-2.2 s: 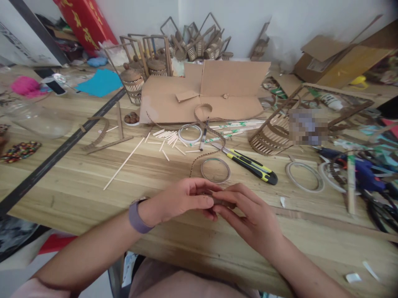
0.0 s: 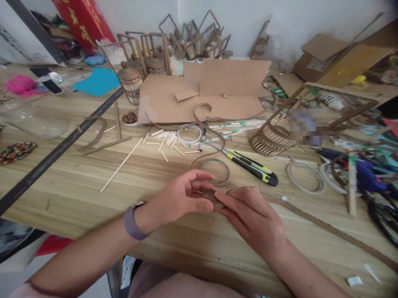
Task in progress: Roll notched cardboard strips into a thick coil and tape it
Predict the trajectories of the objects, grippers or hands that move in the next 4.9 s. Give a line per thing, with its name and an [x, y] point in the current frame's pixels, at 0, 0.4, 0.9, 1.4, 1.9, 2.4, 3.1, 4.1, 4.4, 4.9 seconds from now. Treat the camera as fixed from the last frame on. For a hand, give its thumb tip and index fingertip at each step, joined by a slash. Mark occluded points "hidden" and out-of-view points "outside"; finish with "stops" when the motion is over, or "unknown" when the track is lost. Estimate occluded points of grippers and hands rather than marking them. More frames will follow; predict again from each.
notched cardboard strip coil: [213, 199] [213, 199] [215, 209] [216, 214] [212, 195] [207, 190] [211, 198] [204, 186] [207, 190] [208, 206]
thin roll of double-sided tape: [215, 171] [215, 171] [215, 171] [215, 171] [215, 171] [215, 171] [215, 171] [215, 171] [215, 171] [210, 178]
left hand: [218, 210]/[214, 181] [216, 210]/[216, 180] [211, 221]/[219, 187] [209, 216]/[221, 189] [218, 194]/[210, 186] [210, 190]/[206, 182] [210, 195]/[213, 190] [210, 195]/[212, 179] [209, 199]/[216, 184] [210, 217]/[219, 202]
right hand: [224, 202]/[211, 196] [226, 201]/[213, 194] [226, 211]/[214, 207] [228, 211]/[212, 206] [222, 201]/[213, 196] [227, 197]/[223, 200] [222, 197]/[223, 194] [213, 241]/[207, 239] [222, 188]/[218, 185] [224, 184]/[220, 182]

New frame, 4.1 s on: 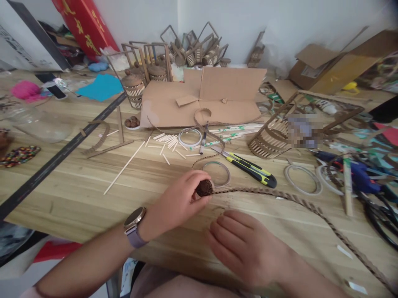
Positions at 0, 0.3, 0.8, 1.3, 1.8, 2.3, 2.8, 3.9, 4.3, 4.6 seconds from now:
notched cardboard strip coil: [205, 188] [208, 191] [209, 208] [208, 197] [214, 202] [216, 207] [209, 193] [219, 212] [216, 205] [214, 201]
thin roll of double-sided tape: [216, 174] [216, 174] [211, 180] [210, 168] [210, 172] [214, 175] [212, 166] [204, 167] stops
short white piece of tape with backing: hidden hidden hidden hidden hidden hidden hidden [225, 188] [225, 183] [221, 178]
left hand: [211, 196]/[213, 181] [210, 201]/[217, 186] [211, 219]/[220, 204] [207, 202]/[215, 187] [213, 211]/[221, 193] [217, 216]/[226, 197] [218, 204]/[220, 186] [226, 227]/[233, 204] [223, 220]/[229, 200] [220, 214]/[226, 194]
right hand: [215, 242]/[209, 240] [223, 190]/[219, 187] [225, 186]/[221, 184] [233, 185]/[228, 185] [226, 184]/[225, 190] [230, 187]/[226, 192] [263, 162]/[259, 164] [237, 189]/[220, 185] [235, 185]/[224, 178] [224, 196]/[222, 170]

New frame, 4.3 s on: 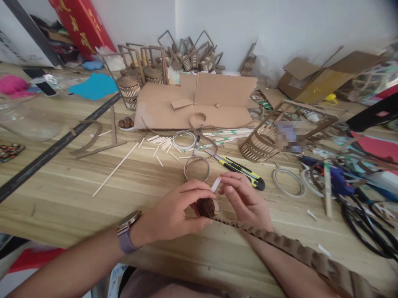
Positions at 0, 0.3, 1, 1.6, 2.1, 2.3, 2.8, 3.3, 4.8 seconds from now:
notched cardboard strip coil: [207, 207] [204, 203] [215, 222] [206, 202] [207, 203] [206, 202] [206, 204] [206, 205] [212, 218]
short white piece of tape with backing: [216, 185] [213, 180] [229, 190] [228, 198] [224, 199] [223, 197] [219, 196] [218, 197] hidden
left hand: [213, 222]/[220, 202] [211, 216]/[216, 196] [216, 233]/[224, 221] [208, 212]/[216, 190] [208, 213]/[212, 195] [208, 214]/[212, 196] [208, 212]/[212, 198] [210, 216]/[212, 201] [205, 219]/[211, 225]
right hand: [226, 187]/[215, 180] [214, 197]/[213, 173] [237, 190]/[236, 194] [225, 204]/[224, 204] [221, 205]/[223, 206] [220, 206]/[222, 206] [217, 203]/[218, 203] [215, 205]/[216, 203] [211, 209]/[212, 200]

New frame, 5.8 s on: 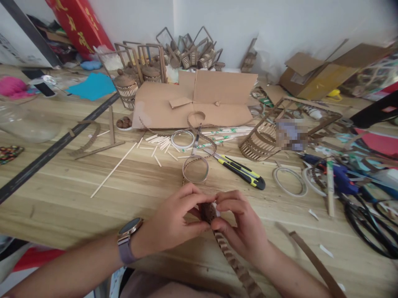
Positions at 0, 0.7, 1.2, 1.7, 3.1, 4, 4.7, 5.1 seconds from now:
notched cardboard strip coil: [208, 212] [203, 198] [204, 201] [204, 203] [201, 202] [205, 206] [210, 218] [206, 208]
short white piece of tape with backing: [216, 209] [210, 195] [212, 196] [211, 197] [209, 196] [209, 199] [218, 201] [229, 180]
left hand: [209, 225]/[217, 203] [203, 207]/[209, 191] [208, 209]/[209, 194] [209, 212]/[208, 197] [203, 209]/[203, 197] [202, 211]/[206, 202] [209, 225]/[216, 212] [204, 215]/[208, 206]
right hand: [214, 223]/[214, 213] [213, 204]/[212, 208] [217, 205]/[211, 209] [217, 205]/[211, 210] [216, 207]/[212, 209] [218, 209]/[216, 215] [226, 194]/[226, 201] [236, 186]/[233, 192]

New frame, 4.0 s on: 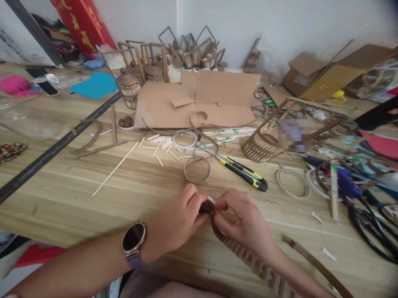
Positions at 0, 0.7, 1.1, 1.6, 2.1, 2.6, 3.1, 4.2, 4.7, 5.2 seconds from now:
notched cardboard strip coil: [207, 207] [212, 218] [208, 209] [200, 193] [212, 199] [209, 201] [198, 188] [214, 232] [214, 227] [210, 204]
short white piece of tape with backing: [211, 200] [221, 202] [231, 181] [223, 187] stops
left hand: [204, 212]/[207, 203] [210, 226]/[218, 213] [205, 216]/[210, 206] [199, 201]/[199, 186] [211, 204]/[211, 189] [217, 207]/[211, 204] [205, 186]/[202, 193] [219, 239]/[214, 241] [217, 233]/[210, 238] [209, 206]/[211, 206]
right hand: [220, 210]/[218, 216] [228, 195]/[228, 201] [238, 187]/[235, 193] [212, 205]/[205, 198] [215, 203]/[210, 207] [211, 206]/[208, 208] [211, 225]/[214, 226] [216, 225]/[217, 223] [203, 219]/[209, 223] [214, 205]/[215, 210]

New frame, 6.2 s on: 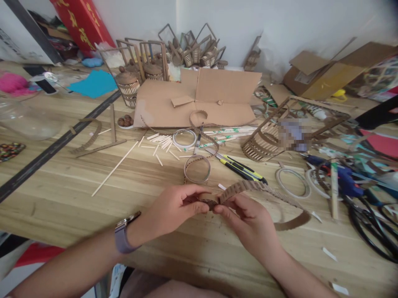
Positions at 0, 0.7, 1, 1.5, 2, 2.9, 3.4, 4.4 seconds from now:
right hand: [215, 203]/[220, 213] [215, 206]/[214, 214] [218, 201]/[220, 209] [216, 204]/[213, 203] [217, 204]/[212, 203] [213, 206]/[209, 200] [215, 203]/[213, 202] [215, 204]/[207, 202]

